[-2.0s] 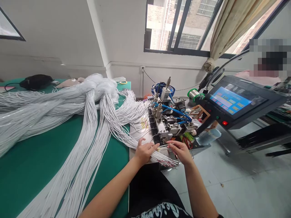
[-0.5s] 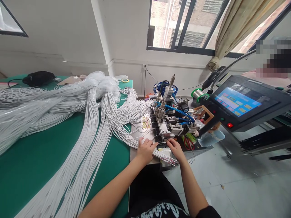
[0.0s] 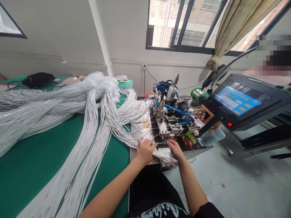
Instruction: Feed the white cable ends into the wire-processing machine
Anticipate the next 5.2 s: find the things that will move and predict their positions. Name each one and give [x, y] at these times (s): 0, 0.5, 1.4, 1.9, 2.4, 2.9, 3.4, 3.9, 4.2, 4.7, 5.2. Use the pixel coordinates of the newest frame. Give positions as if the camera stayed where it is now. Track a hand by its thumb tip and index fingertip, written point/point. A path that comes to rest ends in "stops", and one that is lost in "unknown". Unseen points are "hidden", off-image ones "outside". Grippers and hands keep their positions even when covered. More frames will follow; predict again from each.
white cable: hidden hidden hidden [163, 148] [163, 145] [162, 143] [161, 143] [157, 138] hidden hidden hidden
left hand: [152, 151]/[157, 144] [152, 151]/[156, 143] [156, 153]/[161, 145] [158, 154]/[158, 147] [155, 148]/[156, 150] [152, 150]/[157, 143] [152, 150]/[156, 143] [153, 149]/[157, 143] [153, 148]/[157, 143] [152, 148]/[156, 148] [152, 148]/[158, 145]
right hand: [166, 141]/[169, 146] [168, 143]/[169, 148] [165, 157]/[160, 155] [170, 148]/[167, 146] [170, 142]/[167, 142] [167, 143]/[167, 145] [166, 142]/[169, 145] [170, 142]/[169, 145] [169, 151]/[169, 153] [167, 142]/[167, 143] [167, 144]/[168, 145]

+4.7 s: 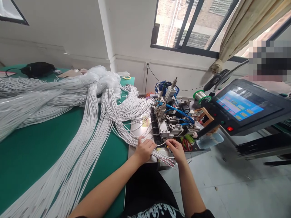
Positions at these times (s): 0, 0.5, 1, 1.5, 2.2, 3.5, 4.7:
white cable: hidden hidden hidden hidden [168, 147] [160, 142] hidden
right hand: [167, 142]/[166, 143] [167, 143]/[167, 145] [166, 141]/[167, 144] [172, 145]/[171, 153] [177, 144]/[177, 148] [166, 140]/[167, 144] [171, 158]/[172, 159]

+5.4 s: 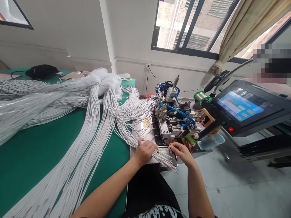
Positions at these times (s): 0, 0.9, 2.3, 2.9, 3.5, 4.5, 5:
white cable: hidden hidden hidden hidden [167, 148] [163, 146] [162, 144]
left hand: [155, 147]/[156, 149] [152, 148]/[158, 144] [151, 149]/[156, 143] [152, 147]/[157, 141] [153, 149]/[161, 146] [153, 148]/[157, 149] [152, 149]/[157, 144]
right hand: [171, 146]/[171, 149] [169, 141]/[169, 144] [167, 141]/[169, 146] [173, 156]/[172, 158] [174, 148]/[172, 152] [169, 142]/[168, 145] [167, 142]/[168, 146]

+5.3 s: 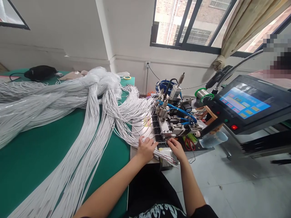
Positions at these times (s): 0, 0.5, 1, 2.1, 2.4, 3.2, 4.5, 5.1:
left hand: [152, 149]/[158, 143] [152, 149]/[158, 144] [152, 149]/[157, 144] [153, 149]/[157, 145] [154, 148]/[158, 145] [153, 149]/[157, 146] stops
right hand: [168, 141]/[169, 145] [167, 141]/[170, 146] [169, 142]/[170, 147] [169, 143]/[170, 148] [165, 150]/[166, 153] [165, 153]/[165, 158] [169, 142]/[169, 146] [169, 143]/[169, 146]

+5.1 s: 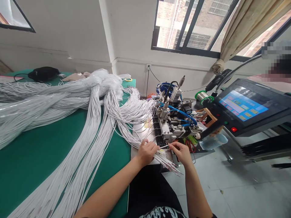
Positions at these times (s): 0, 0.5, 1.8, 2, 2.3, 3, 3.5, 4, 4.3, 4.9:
left hand: [156, 150]/[158, 150] [153, 150]/[159, 145] [154, 150]/[160, 144] [154, 147]/[160, 144] [155, 148]/[161, 144] [155, 149]/[160, 148] [156, 150]/[161, 149] [155, 149]/[161, 148] [155, 148]/[162, 146] [154, 150]/[160, 144]

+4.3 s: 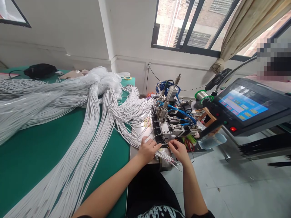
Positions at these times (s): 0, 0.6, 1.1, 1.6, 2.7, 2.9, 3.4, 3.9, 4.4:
right hand: [169, 143]/[168, 146] [168, 142]/[169, 147] [166, 151]/[166, 153] [172, 144]/[171, 147] [168, 142]/[168, 146] [167, 142]/[169, 146] [168, 142]/[169, 147] [169, 151]/[166, 147] [175, 142]/[173, 141]

